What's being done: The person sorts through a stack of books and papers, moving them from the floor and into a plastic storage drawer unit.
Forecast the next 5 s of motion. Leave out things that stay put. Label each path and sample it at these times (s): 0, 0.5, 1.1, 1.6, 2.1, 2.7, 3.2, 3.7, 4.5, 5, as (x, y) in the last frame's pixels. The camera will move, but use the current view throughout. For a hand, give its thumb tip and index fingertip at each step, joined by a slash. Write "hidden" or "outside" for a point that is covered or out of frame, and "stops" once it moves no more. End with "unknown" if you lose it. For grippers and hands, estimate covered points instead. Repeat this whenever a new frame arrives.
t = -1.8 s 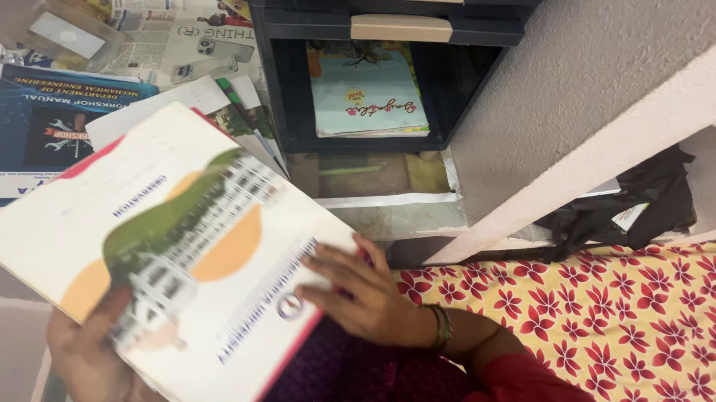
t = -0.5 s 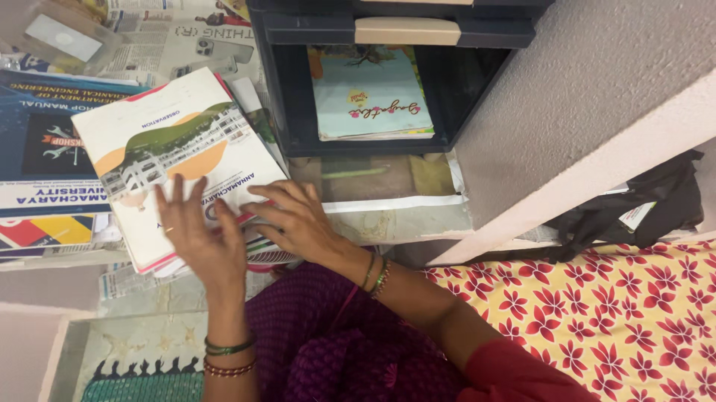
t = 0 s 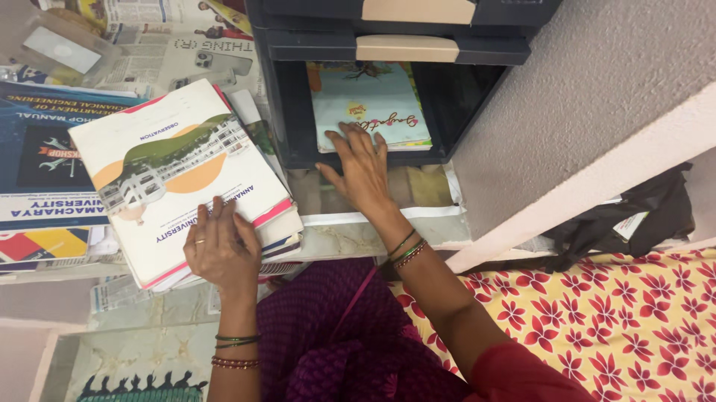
light blue and orange motorcycle notebook: (367, 100) (366, 99) (362, 114) (373, 213) (321, 274) (164, 247) (189, 186) (181, 179) stops
left hand: (233, 214)/(230, 203) (231, 214)/(228, 205) (237, 216)/(228, 205) (274, 233)/(273, 194) (288, 300)/(280, 238) (120, 270)/(105, 226) (146, 236)/(82, 220) (264, 193)/(250, 169) (267, 193)/(254, 179) (267, 196)/(255, 180)
right hand: (322, 168)/(330, 133) (323, 156)/(332, 129) (337, 144)/(344, 144) (394, 286)/(398, 280) outside (314, 342)/(303, 297) (280, 280)/(264, 249) (324, 192)/(321, 172) (326, 149)/(330, 120) (323, 148)/(328, 116)

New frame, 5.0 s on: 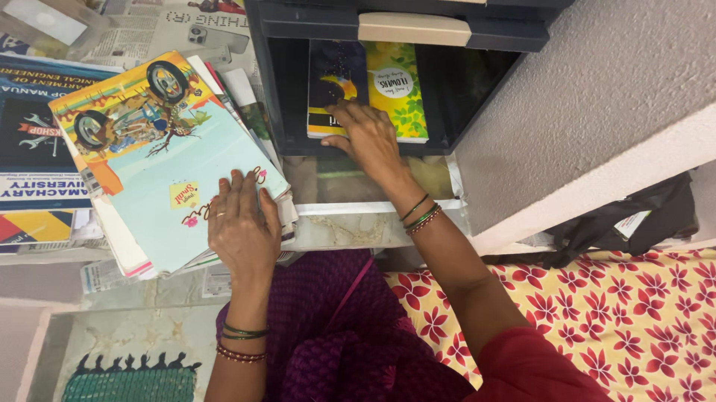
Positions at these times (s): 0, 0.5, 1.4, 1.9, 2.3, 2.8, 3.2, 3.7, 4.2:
yellow-green Gayathri notebook with moon: (366, 87) (387, 84) (388, 212) (363, 314) (210, 336) (135, 190) (164, 172) (136, 195) (125, 194)
left hand: (262, 191)/(250, 174) (262, 192)/(250, 175) (312, 224)/(308, 194) (326, 280)/(318, 224) (174, 348)/(150, 283) (72, 212)/(67, 160) (90, 193)/(59, 174) (135, 272)/(104, 255) (165, 267)/(128, 256)
right hand: (323, 141)/(329, 107) (356, 89)/(365, 68) (422, 260)/(436, 242) outside/(396, 376) (390, 291)/(381, 270) (352, 267)/(342, 247) (344, 249)/(338, 228) (304, 206)/(304, 183) (296, 197)/(294, 181)

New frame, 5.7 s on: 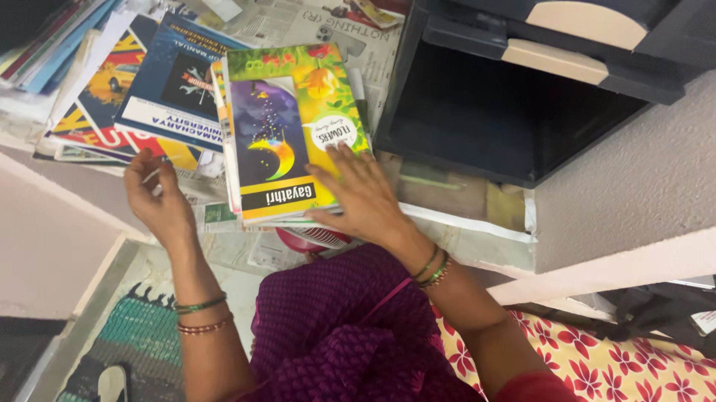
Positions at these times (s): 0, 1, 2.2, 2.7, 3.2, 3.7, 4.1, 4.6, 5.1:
yellow-green Gayathri notebook with moon: (296, 128) (281, 202) stops
blue workshop manual: (182, 84) (185, 72) (187, 100) (298, 118) (311, 120) stops
Futura notebook with yellow car: (110, 89) (110, 89) (110, 89) (110, 89) (110, 89) (163, 81) (179, 81) (179, 80) (183, 73)
left hand: (166, 166)/(149, 153) (178, 119)/(117, 95) (148, 158)/(57, 174) (277, 173)/(205, 170) (169, 163)/(159, 160) (167, 138)/(144, 133) (178, 125)/(121, 128) (170, 126)/(131, 126) (172, 121)/(164, 124)
right hand: (311, 217)/(311, 167) (321, 207)/(303, 156) (318, 205)/(316, 152) (312, 198)/(351, 170) (300, 215)/(313, 156) (312, 213)/(306, 156) stops

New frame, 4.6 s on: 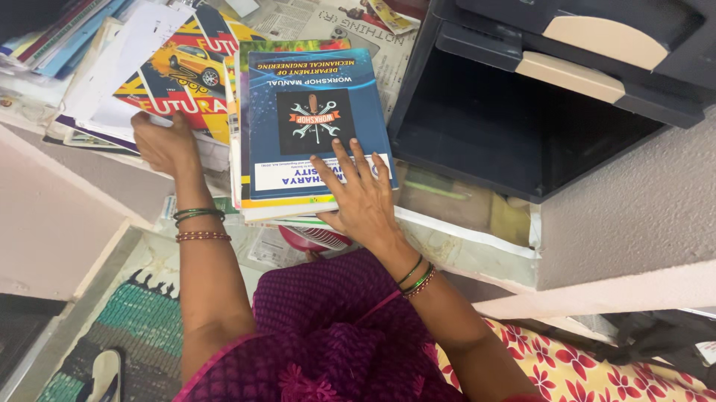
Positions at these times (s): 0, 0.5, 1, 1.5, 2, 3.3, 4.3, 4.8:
Futura notebook with yellow car: (192, 73) (197, 67) (190, 60) (119, 46) (301, 117) (324, 118) stops
bundle of loose white papers: (121, 69) (121, 69) (121, 69) (121, 69) (121, 69) (121, 69) (166, 78) (156, 72)
left hand: (180, 117)/(141, 116) (182, 113)/(174, 116) (193, 98)/(152, 78) (89, 110)/(28, 107) (288, 173)/(244, 160) (177, 158)/(179, 154) (193, 129)/(175, 129) (186, 115)/(175, 107)
right hand: (318, 218)/(315, 159) (318, 216)/(314, 159) (318, 214)/(317, 157) (318, 215)/(319, 158) (319, 212)/(322, 170) (318, 209)/(326, 178) stops

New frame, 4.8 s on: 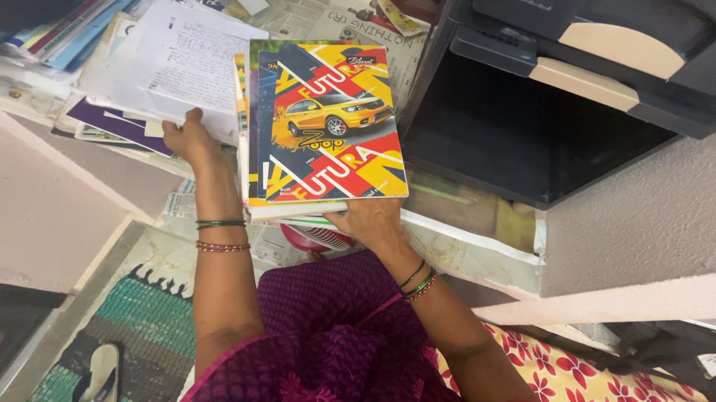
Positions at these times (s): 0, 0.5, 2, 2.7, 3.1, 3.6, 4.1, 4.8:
bundle of loose white papers: (177, 67) (173, 65) (175, 87) (178, 84) (157, 90) (118, 105) (118, 208) (241, 266)
left hand: (197, 111)/(187, 103) (178, 85)/(168, 95) (167, 107)/(146, 109) (188, 107)/(143, 114) (139, 106)/(110, 105) (64, 123)/(62, 103) (108, 239)/(88, 227) (162, 389)/(138, 300)
right hand: (324, 209)/(334, 175) (324, 209)/(332, 173) (324, 208)/(333, 173) (324, 208)/(332, 173) (328, 213)/(337, 177) (331, 265)/(330, 260) (186, 197)/(177, 190) (349, 265)/(343, 193)

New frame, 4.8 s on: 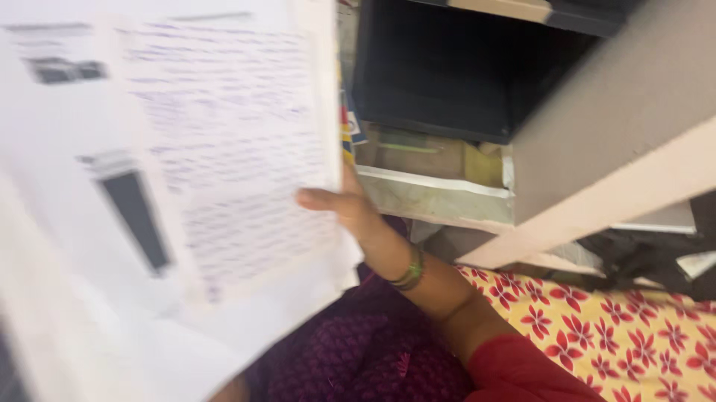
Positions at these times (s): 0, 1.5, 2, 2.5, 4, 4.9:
bundle of loose white papers: (179, 179) (412, 248) (409, 249) (402, 241) (413, 225) (387, 241)
left hand: (140, 320)/(107, 258) (385, 276)/(382, 258) (381, 266)/(375, 244) (387, 254)/(368, 229) (302, 279)/(348, 243) (348, 284)/(344, 271)
right hand: (304, 200)/(292, 143) (454, 270)/(467, 253) (454, 264)/(459, 253) (446, 255)/(457, 243) (443, 252)/(456, 231) (452, 171)/(463, 166)

